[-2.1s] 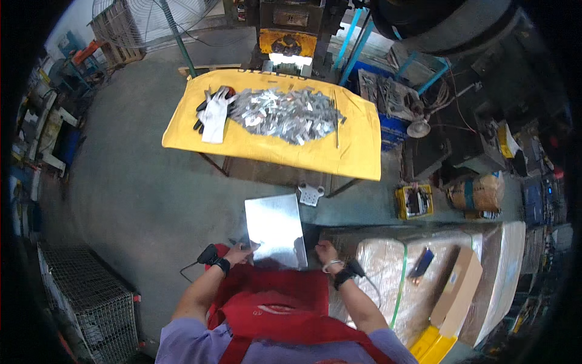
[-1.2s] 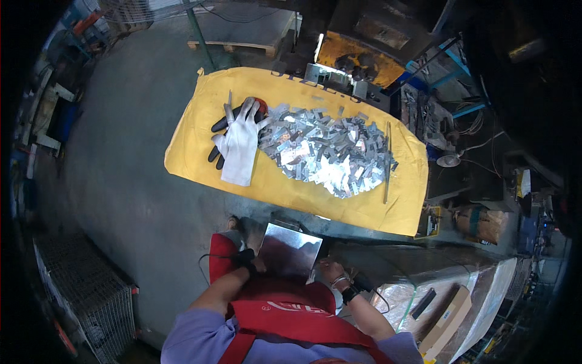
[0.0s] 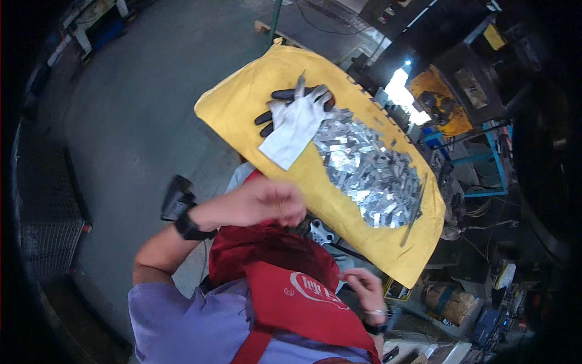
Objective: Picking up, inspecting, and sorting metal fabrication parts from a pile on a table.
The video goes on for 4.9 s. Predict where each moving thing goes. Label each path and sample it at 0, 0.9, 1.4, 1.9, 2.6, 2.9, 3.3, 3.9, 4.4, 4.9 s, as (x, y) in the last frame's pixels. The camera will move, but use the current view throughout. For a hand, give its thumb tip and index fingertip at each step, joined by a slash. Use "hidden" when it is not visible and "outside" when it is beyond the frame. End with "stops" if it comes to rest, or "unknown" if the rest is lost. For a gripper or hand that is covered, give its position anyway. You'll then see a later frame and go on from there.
white fabric glove: (295, 126) (295, 126) (295, 126) (295, 126) (295, 126) (295, 126) (308, 114) (311, 127) (301, 146) (333, 160)
left hand: (293, 212)/(297, 216) outside (108, 361)/(97, 346) (93, 330)/(95, 327) (262, 156)/(256, 137) (263, 155)/(257, 143) (315, 138)/(309, 130) (314, 157)/(311, 150) (332, 196)/(357, 191) (323, 189)/(341, 175)
right hand: (350, 278)/(345, 274) (312, 303)/(312, 295) outside/(450, 343) unknown

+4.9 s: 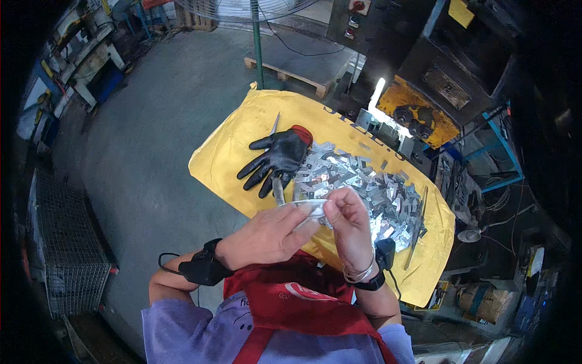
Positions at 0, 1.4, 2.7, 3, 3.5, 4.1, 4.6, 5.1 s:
white fabric glove: (305, 209) (321, 175) (329, 174) hidden hidden hidden hidden hidden
left hand: (302, 236)/(316, 221) (322, 170)/(333, 160) (370, 162)/(370, 147) (348, 141)/(377, 157) (331, 125)/(371, 133) (357, 156)/(359, 142) (352, 179)/(343, 137) (320, 121)/(354, 122)
right hand: (327, 204)/(328, 203) (301, 235)/(310, 235) (301, 233)/(311, 228) (375, 190)/(382, 184) (327, 221)/(342, 207) (291, 238)/(293, 231) (325, 206)/(332, 200) (313, 215)/(321, 208)

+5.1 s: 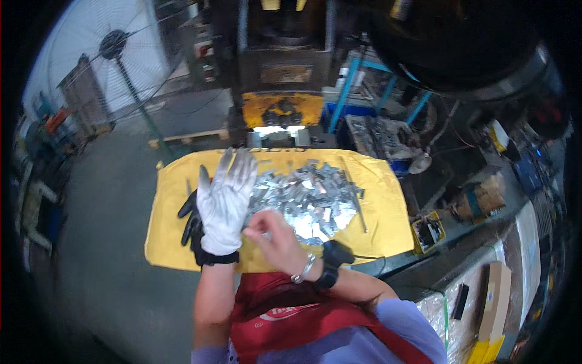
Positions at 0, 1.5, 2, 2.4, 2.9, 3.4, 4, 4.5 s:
red and black coated glove: (193, 217) (193, 217) (193, 217) (208, 209) (274, 228) (243, 232) (253, 248) (292, 253)
left hand: (204, 169)/(232, 152) (126, 248)/(135, 231) (172, 255)/(169, 246) (194, 204)/(184, 196) (254, 230)/(256, 219) (251, 267)/(239, 257) (271, 263)/(262, 264) (299, 290)/(302, 288)
right hand: (243, 241)/(246, 232) (230, 313)/(238, 305) (290, 299)/(291, 296) (325, 258)/(322, 261) (300, 214)/(296, 215) (252, 267)/(261, 258) (288, 277)/(287, 267) (319, 253)/(318, 256)

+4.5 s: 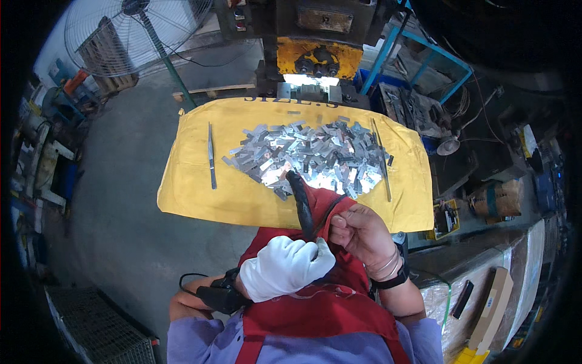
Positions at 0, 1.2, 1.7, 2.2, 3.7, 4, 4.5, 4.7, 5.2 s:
red and black coated glove: (314, 207) (321, 161) hidden hidden hidden hidden hidden hidden hidden
left hand: (314, 251)/(318, 249) (329, 234)/(334, 227) (327, 198)/(322, 181) (356, 203)/(360, 202) (327, 182)/(326, 181) (316, 190)/(315, 181) (358, 225)/(362, 211) (355, 209)/(357, 204) (317, 194)/(321, 192)
right hand: (342, 213)/(340, 216) (286, 145)/(302, 111) (305, 163)/(305, 146) (294, 181)/(287, 159) (360, 104)/(326, 92) (315, 142)/(317, 125) (339, 167)/(327, 150) (350, 177)/(337, 159) (382, 167)/(393, 163)

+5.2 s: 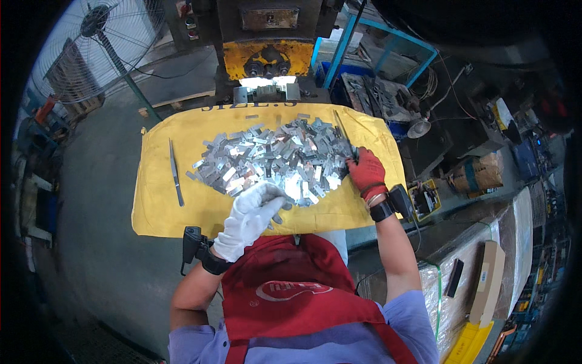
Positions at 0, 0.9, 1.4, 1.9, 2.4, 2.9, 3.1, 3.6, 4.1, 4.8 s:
long steel tweezers: (348, 144) (315, 215) (311, 132) (308, 133) (304, 138) (298, 142) (296, 146) (302, 136) (309, 133) (298, 133)
small metal plate with holes: hidden hidden hidden hidden (266, 126) (262, 125) (260, 124) hidden hidden (277, 144)
left hand: (279, 200)/(282, 197) (250, 177)/(253, 168) (249, 138)/(251, 125) (264, 144)/(259, 129) (258, 133)/(255, 131) (253, 128)/(256, 124) (256, 128)/(258, 131) (251, 134)/(248, 131) (263, 148)/(259, 140) (269, 150)/(273, 144)
right hand: (347, 160)/(358, 154) (328, 204)/(305, 197) (325, 130)/(302, 129) (317, 130)/(299, 130) (289, 141)/(289, 136) (300, 141)/(290, 140) (301, 144)/(290, 144) (305, 135)/(295, 134) (307, 130)/(299, 132) (290, 138)/(288, 142)

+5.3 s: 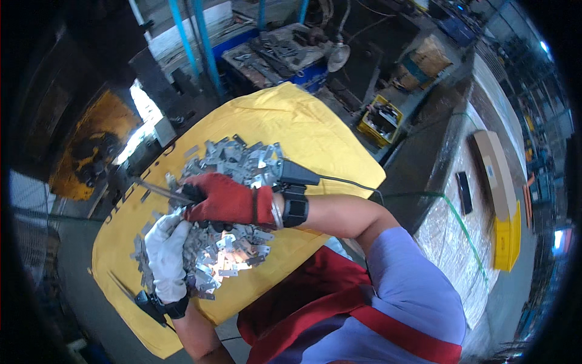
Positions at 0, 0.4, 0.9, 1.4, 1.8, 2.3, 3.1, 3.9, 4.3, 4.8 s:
long steel tweezers: (182, 198) (177, 204) (179, 204) (205, 218) (211, 218) (197, 178) (194, 174) (211, 176) (192, 167) (198, 209)
small metal plate with holes: hidden hidden hidden (140, 214) (144, 209) (131, 164) (129, 163) hidden hidden hidden
small metal plate with holes: hidden hidden hidden hidden hidden hidden hidden (184, 211) (173, 201) (137, 198)
left hand: (183, 225)/(185, 220) (171, 225)/(170, 218) (176, 226)/(185, 222) (141, 216)/(143, 209) (147, 211)/(148, 204) (144, 210)/(140, 202) (153, 208)/(152, 197) (183, 213)/(183, 206) (172, 208)/(174, 200) (134, 206)/(138, 204)
right hand: (185, 219)/(187, 200) (180, 224)/(187, 213) (191, 225)/(184, 205) (200, 213)/(191, 214) (203, 215)/(195, 216) (174, 164)/(172, 175) (179, 167)/(177, 173) (197, 162)/(188, 172) (166, 151)/(164, 162) (190, 204)/(183, 204)

